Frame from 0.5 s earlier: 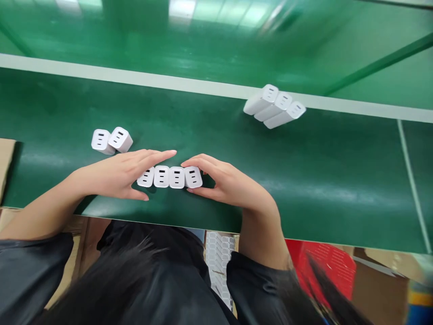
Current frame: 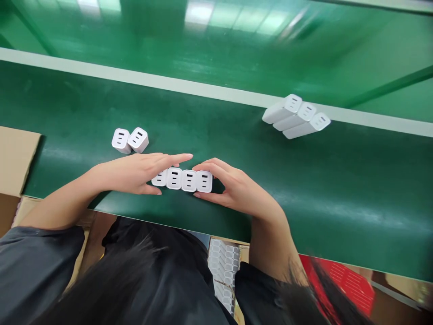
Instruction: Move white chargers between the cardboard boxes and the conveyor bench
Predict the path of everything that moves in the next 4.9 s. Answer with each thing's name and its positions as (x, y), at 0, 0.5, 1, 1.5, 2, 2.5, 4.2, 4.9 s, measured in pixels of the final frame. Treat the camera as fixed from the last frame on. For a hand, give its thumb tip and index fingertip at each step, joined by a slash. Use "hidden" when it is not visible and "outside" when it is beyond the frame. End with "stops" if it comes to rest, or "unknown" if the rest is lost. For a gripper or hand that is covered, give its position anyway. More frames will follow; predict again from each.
row of four white chargers: (182, 180) (182, 179) (189, 178) (192, 178) (192, 177) (196, 176) outside (25, 227)
left hand: (159, 189)/(189, 157) (162, 187)/(188, 156) (170, 187)/(194, 157) (169, 187)/(196, 157) (176, 192)/(193, 160) (202, 189)/(196, 159) unknown
right hand: (197, 191)/(194, 174) (196, 191)/(194, 173) (202, 186)/(199, 170) (203, 186)/(198, 169) (199, 187)/(196, 163) (201, 189)/(195, 169) (9, 306)/outside (36, 229)/(18, 232)

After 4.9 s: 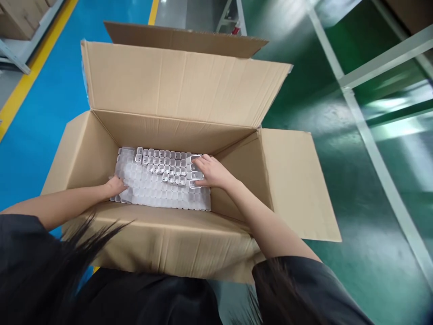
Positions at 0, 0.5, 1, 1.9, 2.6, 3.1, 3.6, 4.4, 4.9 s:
row of four white chargers: (197, 172) (169, 171) (158, 169) hidden hidden hidden hidden hidden hidden
pair of white chargers: outside outside outside outside outside outside outside outside (213, 234)
right hand: (195, 181)/(191, 165) (172, 179)/(165, 164) (161, 177)/(152, 163) unknown

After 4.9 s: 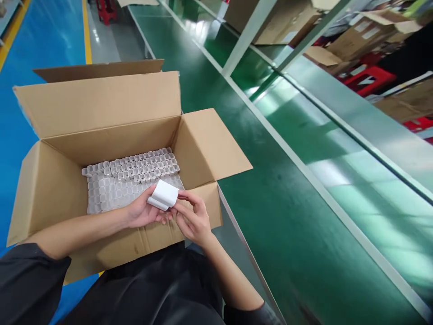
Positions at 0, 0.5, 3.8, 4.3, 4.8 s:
pair of white chargers: (164, 195) (141, 180) hidden hidden hidden
left hand: (157, 182)/(176, 198) (134, 169)/(160, 187) unknown
right hand: (180, 209)/(170, 203) (157, 183)/(153, 185) outside outside outside

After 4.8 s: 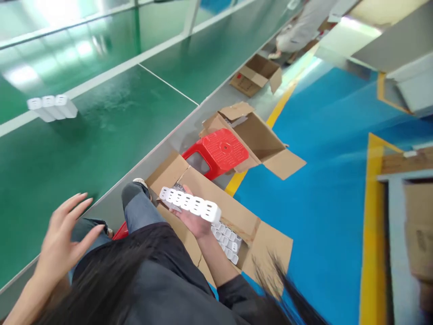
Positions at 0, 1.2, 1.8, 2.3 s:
long row of white chargers: (181, 200) outside outside outside
small bunch of white chargers: (207, 210) outside outside outside
right hand: (193, 197)/(183, 186) outside outside (27, 123)/(25, 107)

